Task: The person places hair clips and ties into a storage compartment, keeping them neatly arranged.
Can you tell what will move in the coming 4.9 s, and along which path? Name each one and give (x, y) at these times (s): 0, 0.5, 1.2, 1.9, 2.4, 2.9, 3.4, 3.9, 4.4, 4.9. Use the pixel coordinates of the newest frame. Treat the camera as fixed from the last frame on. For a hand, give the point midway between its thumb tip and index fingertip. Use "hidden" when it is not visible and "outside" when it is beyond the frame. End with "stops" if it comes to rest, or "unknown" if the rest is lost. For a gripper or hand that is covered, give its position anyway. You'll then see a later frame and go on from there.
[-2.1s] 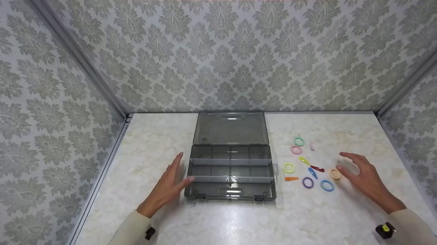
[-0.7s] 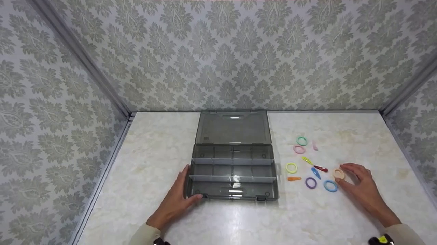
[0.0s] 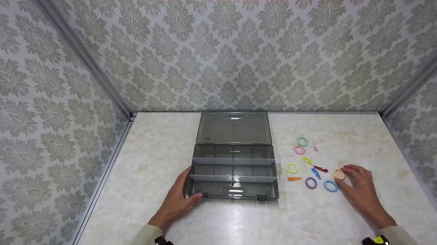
peach hair tie: (339, 175) (336, 170) (313, 155) (286, 148) (270, 146) (252, 149) (234, 151) (223, 151) (213, 150) (206, 153)
right hand: (333, 173) (330, 168) (307, 155) (281, 149) (265, 147) (247, 149) (229, 151) (219, 151) (209, 150) (201, 152)

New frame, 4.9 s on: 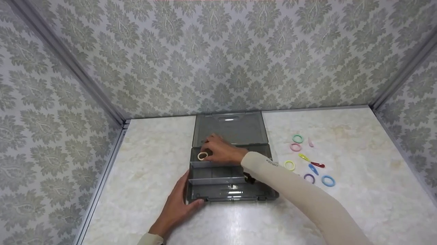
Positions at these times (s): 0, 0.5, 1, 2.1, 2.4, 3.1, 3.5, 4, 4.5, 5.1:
right hand: (198, 156) (197, 158) (198, 156) (233, 143) (246, 140) (278, 132) (292, 137) stops

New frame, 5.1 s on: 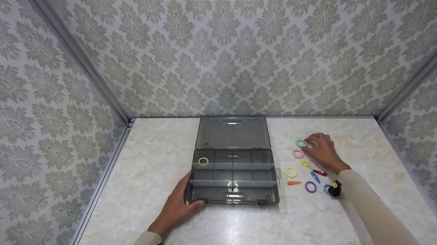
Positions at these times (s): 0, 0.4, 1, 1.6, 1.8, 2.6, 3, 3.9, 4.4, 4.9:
mint green hair tie: (301, 144) (299, 142) (295, 142) (281, 146) (276, 147) (256, 148) (245, 150) (229, 154) (223, 156) (217, 158)
right hand: (298, 143) (296, 143) (292, 142) (278, 146) (274, 147) (253, 149) (242, 150) (227, 154) (221, 155) (215, 157)

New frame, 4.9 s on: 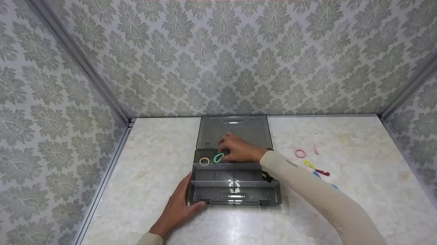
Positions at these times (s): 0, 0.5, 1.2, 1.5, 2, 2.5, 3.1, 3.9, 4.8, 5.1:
right hand: (216, 157) (213, 159) (216, 158) (221, 156) (231, 159) (239, 160) (259, 152) (283, 151) (294, 152) (295, 152)

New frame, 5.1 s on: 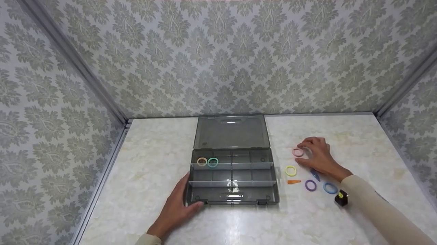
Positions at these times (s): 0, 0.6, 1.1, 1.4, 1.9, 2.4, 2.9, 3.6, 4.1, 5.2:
pink hair tie: (298, 152) (297, 151) (296, 150) (290, 147) (278, 147) (264, 148) (251, 151) (236, 155) (230, 157) (226, 162)
right hand: (292, 151) (292, 152) (290, 151) (286, 148) (272, 147) (259, 150) (247, 152) (232, 156) (226, 158) (220, 161)

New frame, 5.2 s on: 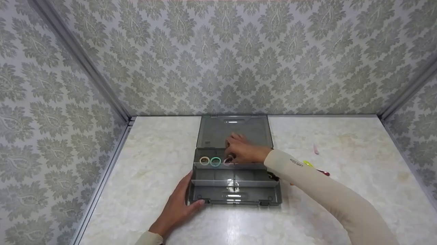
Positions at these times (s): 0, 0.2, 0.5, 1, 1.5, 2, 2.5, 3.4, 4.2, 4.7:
right hand: (223, 161) (224, 160) (230, 157) (249, 151) (267, 147) (287, 145) (301, 146) (310, 147) stops

